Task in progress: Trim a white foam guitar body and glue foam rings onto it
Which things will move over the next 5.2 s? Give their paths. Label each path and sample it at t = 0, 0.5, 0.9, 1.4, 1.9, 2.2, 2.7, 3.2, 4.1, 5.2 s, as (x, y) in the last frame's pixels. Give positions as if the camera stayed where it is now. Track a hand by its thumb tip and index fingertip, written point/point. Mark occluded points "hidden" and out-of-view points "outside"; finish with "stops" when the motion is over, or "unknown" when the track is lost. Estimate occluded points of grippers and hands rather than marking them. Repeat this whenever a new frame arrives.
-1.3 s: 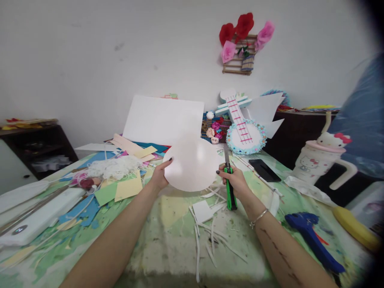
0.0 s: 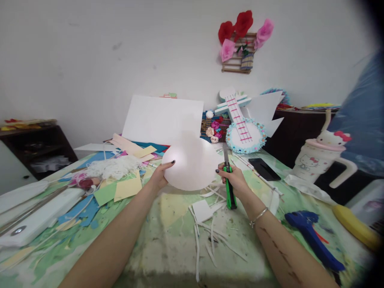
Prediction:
left hand: (175, 163)/(177, 158) (174, 163)/(177, 159) (174, 163)/(177, 158) (174, 163)/(177, 159) (174, 163)/(176, 159) (173, 163)/(176, 158) (173, 162)/(175, 158) (173, 163)/(176, 159) (164, 151)/(166, 156) (162, 151)/(167, 155)

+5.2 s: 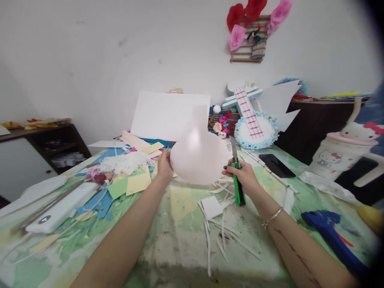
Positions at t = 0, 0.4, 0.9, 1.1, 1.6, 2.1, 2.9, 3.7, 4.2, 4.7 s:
white foam guitar body: (199, 157) (197, 150) (189, 198) (191, 201) (192, 205) (193, 209) (191, 213) (193, 216) (193, 216) (194, 220)
green and black utility knife: (236, 171) (235, 170) (228, 168) (218, 183) (216, 193) (216, 192) (220, 190) (224, 195) (224, 195) (227, 197)
left hand: (170, 147)/(175, 151) (174, 149)/(178, 149) (176, 141)/(167, 156) (177, 144)/(170, 156) (177, 148)/(172, 159) (180, 148)/(174, 159) (181, 149)/(173, 160) (185, 150)/(176, 163) (187, 152)/(177, 162) (191, 152)/(183, 165)
right hand: (224, 167)/(229, 165) (225, 166)/(228, 163) (230, 165)/(218, 173) (222, 182)/(211, 186) (215, 198)/(209, 195) (216, 195)/(210, 195) (219, 192)/(216, 192) (223, 197)/(221, 197) (224, 196)/(222, 198) (228, 199)/(226, 201)

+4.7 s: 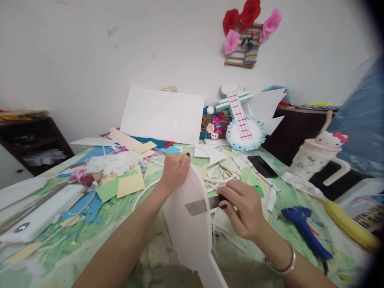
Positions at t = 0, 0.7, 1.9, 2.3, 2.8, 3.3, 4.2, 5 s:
white foam guitar body: (190, 222) (194, 226) (194, 279) (193, 275) (197, 273) (197, 278) (196, 273) (200, 285)
green and black utility knife: (221, 199) (219, 198) (237, 280) (238, 260) (238, 254) (237, 256) (242, 244) (239, 248)
left hand: (187, 156)/(179, 168) (195, 160)/(186, 173) (185, 174)/(176, 197) (182, 173)/(174, 193) (190, 174)/(179, 194) (191, 173)/(180, 194) (193, 173)/(183, 194) (202, 184)/(204, 197)
right hand: (221, 202)/(219, 203) (220, 199)/(220, 203) (237, 285)/(212, 239) (240, 269)/(219, 230) (240, 264)/(217, 231) (240, 265)/(216, 229) (245, 251)/(221, 219) (243, 254)/(220, 223)

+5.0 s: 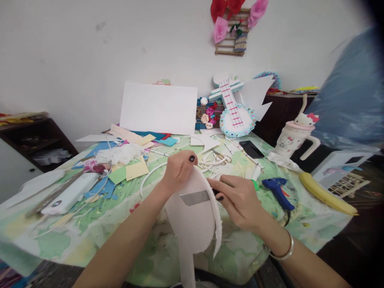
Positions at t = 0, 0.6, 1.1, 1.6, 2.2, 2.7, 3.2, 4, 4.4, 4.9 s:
left hand: (190, 155)/(194, 167) (183, 152)/(177, 167) (181, 152)/(176, 167) (185, 151)/(178, 168) (189, 154)/(182, 171) (190, 155)/(183, 172) (193, 157)/(185, 174) (183, 153)/(177, 168) stops
right hand: (217, 195)/(204, 182) (219, 200)/(204, 181) (221, 199)/(205, 182) (220, 198)/(206, 182) (217, 200)/(202, 185) (218, 199)/(207, 189) (216, 197)/(206, 191) (217, 199)/(206, 191) (218, 200)/(206, 188) (216, 194)/(209, 192)

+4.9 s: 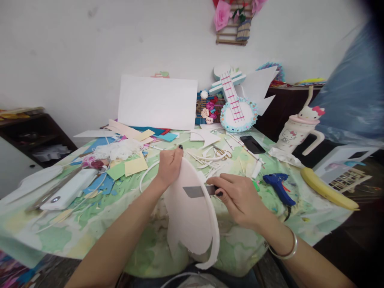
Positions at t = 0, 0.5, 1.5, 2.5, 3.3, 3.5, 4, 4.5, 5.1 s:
white foam guitar body: (189, 211) (195, 215) (197, 219) (198, 221) (190, 222) (190, 223) (190, 226) (194, 231) (183, 182)
green and black utility knife: (217, 190) (216, 184) (217, 183) (220, 188) (220, 190) (219, 191) (216, 192) (216, 187) (228, 168)
left hand: (180, 148)/(174, 164) (188, 150)/(181, 166) (196, 155)/(191, 173) (180, 156)/(175, 175) (177, 154)/(171, 172) (177, 154)/(171, 173) (181, 155)/(173, 174) (187, 161)/(179, 180) (163, 135)/(166, 149)
right hand: (216, 191)/(208, 188) (215, 185)/(209, 187) (216, 183)/(209, 187) (220, 188)/(210, 191) (219, 190)/(208, 191) (219, 191)/(208, 191) (215, 191)/(206, 194) (215, 188)/(205, 189) (212, 167)/(215, 167)

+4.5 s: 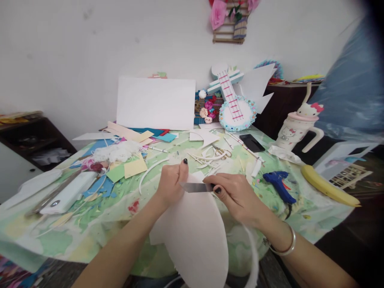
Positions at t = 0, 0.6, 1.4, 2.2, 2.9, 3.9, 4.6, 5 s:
white foam guitar body: (194, 232) (182, 183) (185, 138) (189, 140) (187, 140) (189, 133) (192, 137) (192, 137)
green and black utility knife: (215, 187) (227, 168) (224, 151) (224, 149) (222, 149) stops
left hand: (186, 162)/(178, 181) (161, 136)/(164, 150) (168, 143)/(167, 137) (165, 143)/(169, 139) (163, 142)/(168, 136) (164, 142)/(168, 140) (167, 143)/(169, 145) (167, 143)/(169, 145)
right hand: (214, 188)/(204, 190) (211, 167)/(214, 167) (215, 145)/(216, 139) (214, 144)/(216, 142) (212, 146)/(213, 143) (211, 147)/(214, 145) stops

